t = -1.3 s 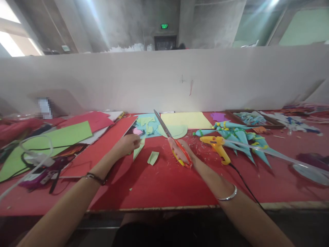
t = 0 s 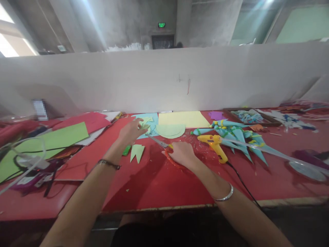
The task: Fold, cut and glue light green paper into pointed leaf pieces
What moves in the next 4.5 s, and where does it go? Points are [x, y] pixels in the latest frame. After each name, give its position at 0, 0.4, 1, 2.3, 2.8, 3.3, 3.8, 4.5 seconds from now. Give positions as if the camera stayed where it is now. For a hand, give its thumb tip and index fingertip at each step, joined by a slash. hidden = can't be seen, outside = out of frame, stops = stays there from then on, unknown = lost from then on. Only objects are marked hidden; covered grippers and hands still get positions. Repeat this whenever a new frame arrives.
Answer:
scissors with yellow and orange handles: [168, 147] [163, 154] [165, 154] hidden [166, 140] stops
light green rounded paper sheet: [171, 130] [171, 130] [171, 130] [155, 137] [155, 136] [148, 142] [155, 147] [154, 147]
left hand: [146, 129]/[143, 123] [163, 126]/[157, 118] [167, 132]/[162, 127] [148, 139]/[148, 140] [149, 137]/[153, 140] [153, 142]/[156, 144] [159, 146]/[159, 153] [160, 147]/[160, 154]
right hand: [164, 151]/[173, 152] [161, 159]/[169, 156] [162, 158]/[169, 155] unknown

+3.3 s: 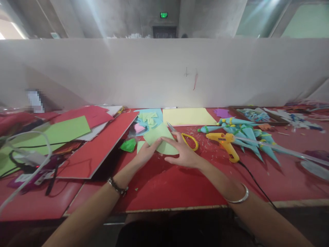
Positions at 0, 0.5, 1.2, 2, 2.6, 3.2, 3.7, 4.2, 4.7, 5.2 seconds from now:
light green rounded paper sheet: [161, 138] [168, 144] [168, 144] [170, 149] [170, 149] [168, 155] [167, 166] [166, 161] [164, 153] [167, 152]
left hand: [162, 138]/[164, 141] [170, 143]/[168, 150] [170, 143]/[169, 151] [170, 148]/[171, 146] [168, 147]/[170, 146] [152, 133]/[158, 139] [168, 152]/[162, 159] [166, 145]/[159, 153] [159, 139]/[151, 146] [161, 140]/[155, 149]
right hand: [166, 159]/[161, 138] [171, 141]/[167, 139] [168, 145]/[167, 141] [173, 139]/[172, 144] [175, 136]/[176, 144] [170, 146]/[173, 156] [170, 155]/[173, 159] [176, 148]/[176, 151] [183, 140]/[184, 143] [184, 135]/[185, 138]

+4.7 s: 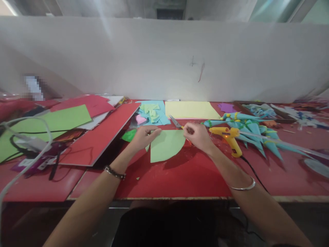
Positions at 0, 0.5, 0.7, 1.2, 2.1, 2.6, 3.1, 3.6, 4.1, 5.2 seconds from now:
light green rounded paper sheet: [167, 145] [170, 143] [170, 142] [165, 158] [172, 136] [172, 127] [168, 136] [172, 141] stops
left hand: [161, 130]/[153, 137] [162, 131]/[156, 140] [161, 130]/[158, 139] [165, 139]/[165, 142] [151, 130]/[152, 133] [167, 136]/[167, 134] [171, 141]/[168, 139] [175, 147]/[160, 146] [175, 146]/[169, 148] [166, 133]/[168, 148]
right hand: [186, 133]/[187, 135] [187, 127]/[188, 131] [181, 129]/[181, 131] [170, 137]/[176, 143] [187, 122]/[188, 129] [188, 124]/[186, 120] [166, 146]/[168, 135] [163, 156]/[166, 144] [165, 152]/[171, 143] [164, 152]/[174, 146]

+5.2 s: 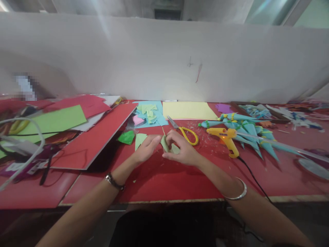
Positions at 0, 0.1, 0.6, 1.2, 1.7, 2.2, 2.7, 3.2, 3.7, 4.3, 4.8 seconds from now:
light green rounded paper sheet: [168, 144] [168, 144] [167, 144] [170, 142] [171, 139] [164, 147] [162, 147] [166, 142] [179, 131] [178, 130] [184, 120]
light green quarter-circle paper: hidden hidden hidden hidden hidden hidden hidden [149, 147] [159, 133] [154, 131] [148, 120]
left hand: [163, 135]/[166, 150] [164, 137]/[166, 150] [165, 137]/[168, 149] [167, 142]/[167, 148] [155, 134]/[155, 122] [158, 127]/[154, 137] [154, 126]/[146, 138] [151, 125]/[145, 136] [152, 124]/[151, 128] [147, 121]/[146, 124] [134, 116]/[133, 121]
right hand: [161, 155]/[171, 148] [162, 154]/[171, 149] [161, 155]/[172, 148] [170, 139]/[171, 141] [181, 125]/[176, 127] [176, 130]/[173, 133] [173, 132]/[168, 137] [175, 131]/[173, 137] [186, 123]/[181, 122] [186, 122]/[184, 126] [197, 116]/[199, 125]

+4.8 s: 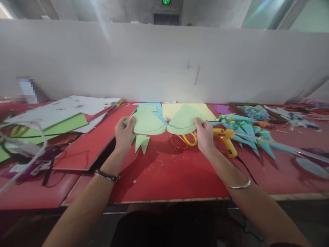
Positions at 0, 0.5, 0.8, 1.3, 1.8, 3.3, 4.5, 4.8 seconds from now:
light green rounded paper sheet: [184, 121] [181, 121] [167, 157] [168, 146] [165, 138] [168, 158] [171, 182] [171, 175]
light green quarter-circle paper: [148, 121] [141, 115] [153, 122] hidden hidden [165, 136] stops
left hand: [134, 117]/[133, 122] [129, 119]/[129, 122] [141, 127]/[138, 118] [160, 134]/[162, 134] [157, 131]/[159, 134] [158, 160]/[160, 175] [160, 193]/[169, 187] [165, 185]/[168, 185]
right hand: [195, 117]/[197, 125] [190, 120]/[191, 124] [173, 146]/[169, 146] [174, 134]/[173, 130] [175, 139]/[166, 134] [186, 160]/[190, 141] [191, 188]/[188, 188] [190, 187]/[190, 191]

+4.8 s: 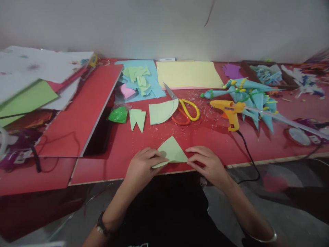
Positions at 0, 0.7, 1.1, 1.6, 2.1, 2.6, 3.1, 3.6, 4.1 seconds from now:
left hand: [166, 163]/[168, 161] [165, 161]/[163, 162] [168, 161]/[168, 160] [164, 152]/[157, 161] [159, 154]/[152, 162] [163, 160]/[179, 155] [146, 171]/[164, 162] [140, 171]/[157, 163] [142, 167]/[158, 162]
right hand: [189, 162]/[189, 164] [194, 159]/[190, 157] [189, 158]/[187, 159] [185, 154]/[188, 156] [187, 153]/[189, 155] [190, 152]/[188, 154] [191, 154]/[184, 150] [199, 167]/[182, 157] [189, 169]/[182, 152]

